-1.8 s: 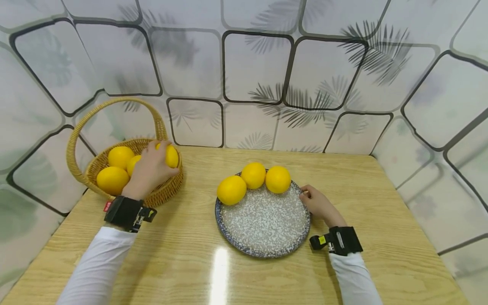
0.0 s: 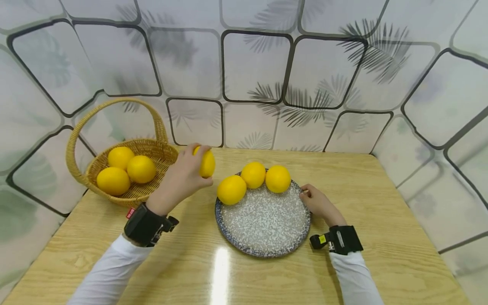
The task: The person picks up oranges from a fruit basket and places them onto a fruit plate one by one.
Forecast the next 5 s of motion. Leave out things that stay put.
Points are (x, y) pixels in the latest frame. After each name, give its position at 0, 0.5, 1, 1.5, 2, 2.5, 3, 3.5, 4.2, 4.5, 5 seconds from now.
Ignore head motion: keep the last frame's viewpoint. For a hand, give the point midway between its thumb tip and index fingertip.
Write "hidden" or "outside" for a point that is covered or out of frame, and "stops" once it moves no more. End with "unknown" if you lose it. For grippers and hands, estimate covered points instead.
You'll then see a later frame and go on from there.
orange: (204, 162) (223, 169) (240, 181) (253, 189) (256, 194) (258, 196) stops
left hand: (211, 164) (228, 171) (246, 182) (257, 190) (262, 195) (265, 198) (267, 200) stops

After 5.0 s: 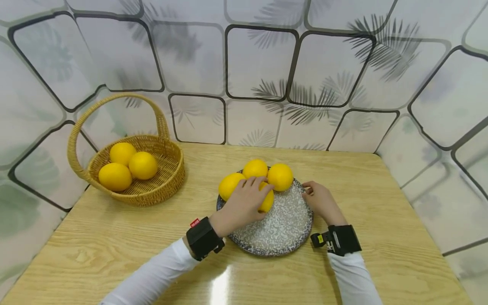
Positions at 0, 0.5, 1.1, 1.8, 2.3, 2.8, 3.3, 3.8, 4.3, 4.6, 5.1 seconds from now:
orange: (143, 165) (143, 165) (143, 165) (143, 165) (143, 165) (143, 165) (144, 164) (145, 164) (154, 166) (160, 168) (162, 170)
left hand: (269, 200) (270, 200) (267, 195) (247, 180) (221, 168) (190, 154) (158, 154) (155, 158) (160, 160) (164, 162) (166, 165)

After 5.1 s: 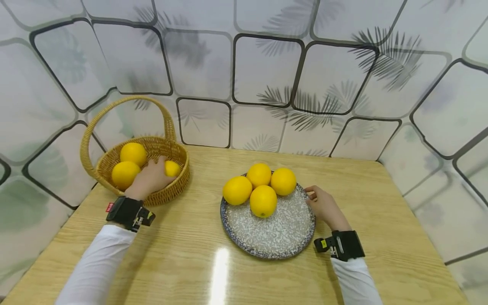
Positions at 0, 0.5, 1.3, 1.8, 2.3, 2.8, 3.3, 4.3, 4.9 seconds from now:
orange: (169, 171) (169, 170) (166, 166) (167, 162) (166, 160) (170, 158) (172, 157) (230, 174) (268, 190)
left hand: (172, 166) (170, 166) (168, 164) (168, 160) (168, 158) (172, 156) (175, 155) (232, 172) (271, 188)

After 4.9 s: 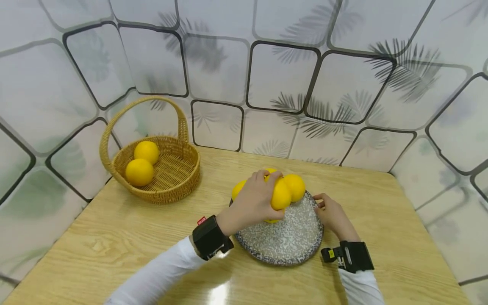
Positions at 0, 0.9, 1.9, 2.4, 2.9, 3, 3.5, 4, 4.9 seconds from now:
orange: (278, 194) (303, 210) (301, 215) stops
orange: (140, 172) (140, 172) (140, 172) (140, 172) (140, 172) (140, 172) (140, 172) (147, 172) (159, 173)
left hand: (282, 193) (306, 210) (304, 215) (304, 215) (297, 212) (291, 209) (232, 178) (153, 164) (164, 166)

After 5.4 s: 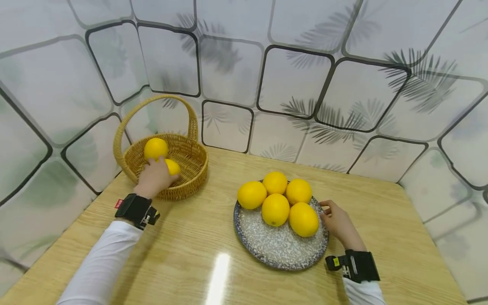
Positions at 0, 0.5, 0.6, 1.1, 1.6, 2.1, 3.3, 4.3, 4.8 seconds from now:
orange: (168, 170) (170, 170) (170, 170) (172, 170) (171, 163) (173, 161) (216, 186) (250, 218) (252, 221)
left hand: (171, 168) (173, 165) (173, 165) (175, 165) (177, 163) (177, 160) (220, 185) (255, 217) (257, 221)

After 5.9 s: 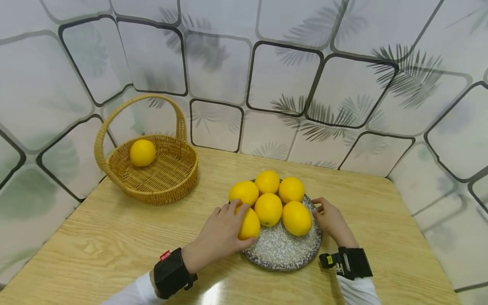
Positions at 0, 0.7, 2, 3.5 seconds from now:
left hand: (253, 221) (251, 216) (183, 152) (155, 146)

